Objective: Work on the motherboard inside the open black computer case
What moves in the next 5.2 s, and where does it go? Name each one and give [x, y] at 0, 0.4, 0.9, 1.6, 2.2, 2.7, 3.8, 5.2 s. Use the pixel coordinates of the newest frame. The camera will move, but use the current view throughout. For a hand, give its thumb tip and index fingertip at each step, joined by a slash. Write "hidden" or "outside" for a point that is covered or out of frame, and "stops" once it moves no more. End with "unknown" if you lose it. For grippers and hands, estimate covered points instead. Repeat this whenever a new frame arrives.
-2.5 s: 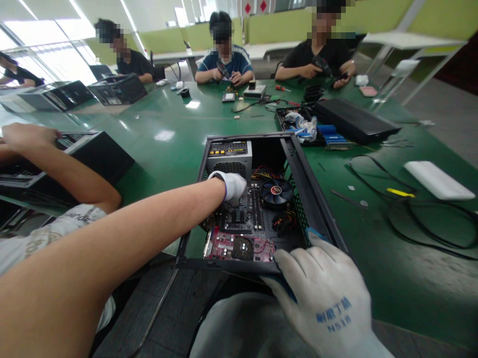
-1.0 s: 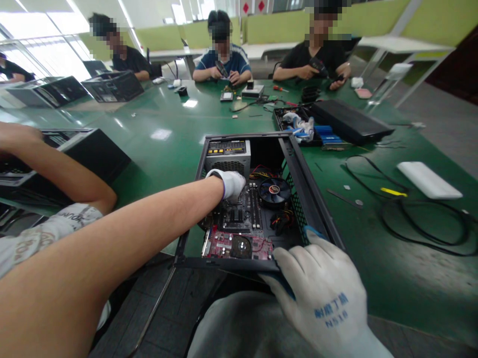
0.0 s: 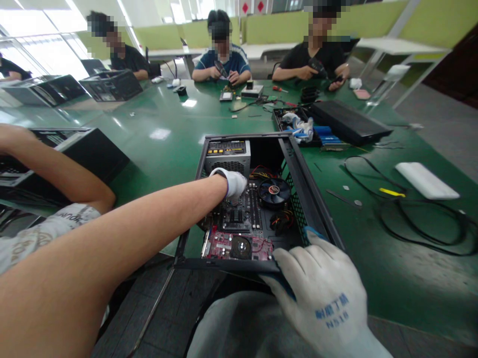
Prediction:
open black computer case: [255, 203] [256, 203] [255, 203] [255, 204] [255, 203] [251, 177] [250, 134] [263, 209]
right hand: [272, 269]/[277, 260] [271, 268]/[276, 259] [271, 269]/[276, 259] [271, 270]/[276, 260] [271, 269]/[276, 260] [265, 210]/[277, 204] [252, 152]/[259, 142] [283, 282]/[281, 271]

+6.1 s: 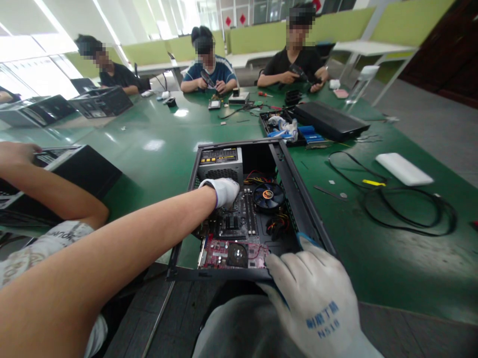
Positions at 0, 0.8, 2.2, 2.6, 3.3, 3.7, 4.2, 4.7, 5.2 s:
left hand: [229, 209]/[231, 197] [229, 209]/[231, 197] [229, 209]/[233, 198] [227, 210]/[234, 199] [230, 210]/[233, 199] [228, 208]/[233, 198] [227, 209]/[233, 200] [229, 212]/[235, 202] [241, 192]/[241, 180]
right hand: [269, 274]/[268, 266] [270, 274]/[268, 266] [269, 275]/[268, 265] [270, 276]/[268, 266] [270, 276]/[268, 266] [269, 275]/[268, 265] [269, 276]/[269, 267] [269, 276]/[269, 266] [262, 257]/[271, 254]

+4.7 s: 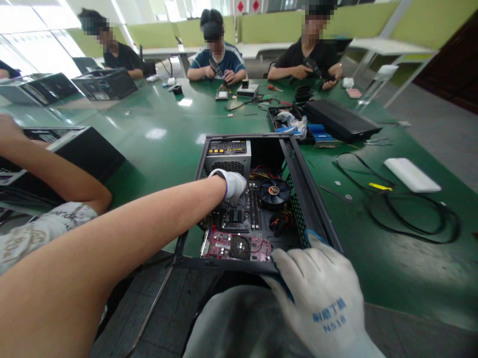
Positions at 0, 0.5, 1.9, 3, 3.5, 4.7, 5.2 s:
open black computer case: [255, 204] [255, 196] [246, 134] [255, 204] stops
left hand: [233, 205]/[239, 196] [248, 186]/[248, 173] [233, 123]/[229, 113] [234, 204]/[235, 190] stops
right hand: [274, 269]/[275, 260] [268, 251]/[277, 249] [251, 151]/[260, 143] [272, 274]/[272, 263] stops

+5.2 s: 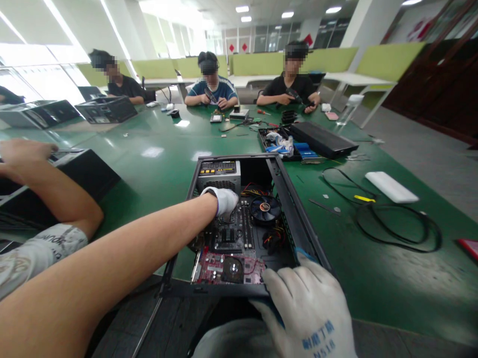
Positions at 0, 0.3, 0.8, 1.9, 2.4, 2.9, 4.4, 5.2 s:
open black computer case: [246, 222] [246, 221] [246, 220] [245, 223] [244, 223] [245, 226] [235, 163] [241, 226]
left hand: [225, 222]/[230, 209] [226, 222]/[230, 210] [225, 226]/[230, 212] [226, 226]/[232, 210] [227, 227]/[230, 211] [237, 221]/[234, 207] [227, 140]/[222, 141] [220, 224]/[227, 212]
right hand: [261, 293]/[263, 281] [262, 292]/[263, 280] [262, 293]/[263, 280] [263, 292]/[266, 280] [261, 293]/[264, 280] [254, 295]/[267, 281] [239, 178]/[249, 172] [251, 294]/[259, 288]

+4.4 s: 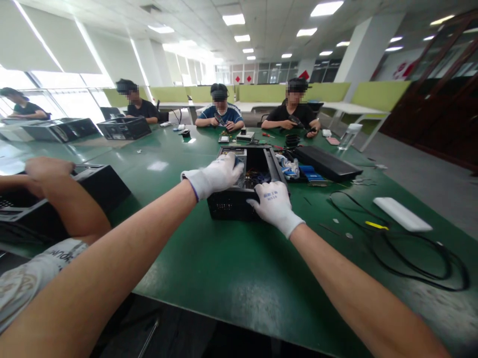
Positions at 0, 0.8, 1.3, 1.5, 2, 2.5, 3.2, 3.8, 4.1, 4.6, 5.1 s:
open black computer case: [246, 184] [257, 252] [257, 253] [256, 254] [257, 254] [255, 255] [253, 253] [255, 255] [255, 254] [256, 254] [243, 202]
left hand: [242, 165]/[236, 164] [229, 246]/[236, 233] [227, 245]/[233, 232] [228, 243]/[233, 231] [228, 242]/[233, 231] [230, 245]/[233, 233] [233, 244]/[235, 235] [231, 248]/[235, 235] [231, 249]/[235, 234] [242, 245]/[242, 228] [229, 187]/[226, 178]
right hand: [250, 200]/[259, 193] [270, 332]/[278, 325] [269, 332]/[277, 322] [269, 335]/[277, 322] [269, 334]/[277, 321] [265, 336]/[276, 323] [262, 342]/[275, 322] [267, 336]/[277, 323] [268, 335]/[277, 322] [268, 333]/[276, 320] [254, 222]/[266, 214]

